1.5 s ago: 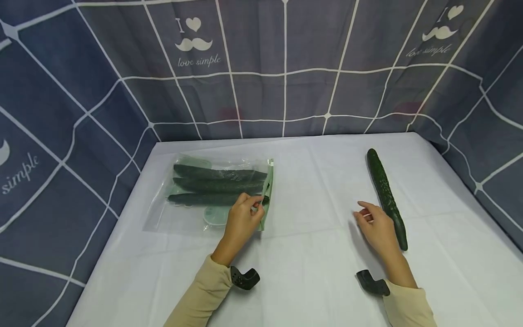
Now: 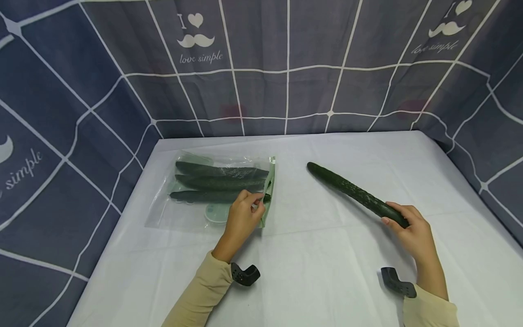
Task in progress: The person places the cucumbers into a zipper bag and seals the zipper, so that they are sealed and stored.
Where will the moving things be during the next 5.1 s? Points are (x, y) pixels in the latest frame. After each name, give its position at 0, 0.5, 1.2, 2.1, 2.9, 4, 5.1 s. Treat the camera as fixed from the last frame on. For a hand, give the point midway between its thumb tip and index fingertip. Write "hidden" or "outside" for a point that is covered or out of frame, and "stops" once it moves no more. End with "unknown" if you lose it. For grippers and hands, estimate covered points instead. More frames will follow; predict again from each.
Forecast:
long green cucumber: (358, 193) (329, 209) (312, 208) (293, 208) (263, 196) (234, 193) (237, 191)
left hand: (261, 201) (260, 200) (260, 200) (259, 201) (261, 202) (260, 202) (275, 199)
right hand: (386, 211) (364, 222) (343, 216) (332, 207) (296, 199) (265, 199) (288, 191)

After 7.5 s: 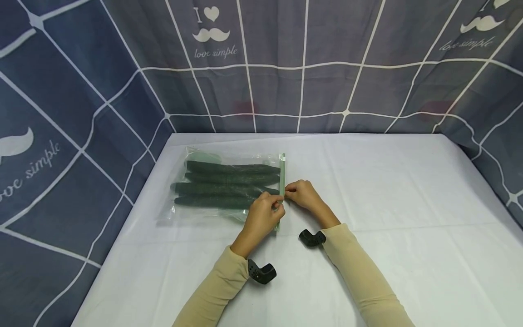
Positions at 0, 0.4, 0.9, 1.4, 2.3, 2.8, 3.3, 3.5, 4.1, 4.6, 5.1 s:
long green cucumber: (227, 190) (217, 195) stops
left hand: (281, 204) (280, 205) (283, 209) (279, 155) (282, 153) stops
right hand: (282, 195) (282, 195) (285, 184) (286, 161) (280, 159) (281, 165) (280, 175) (280, 179) (279, 190) (279, 199) (278, 211)

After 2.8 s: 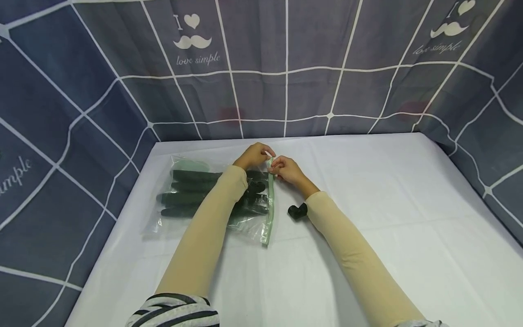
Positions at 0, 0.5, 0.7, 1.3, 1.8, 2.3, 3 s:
right hand: (268, 169) (268, 180) (268, 183) (268, 195) (268, 203) (267, 216) (266, 238)

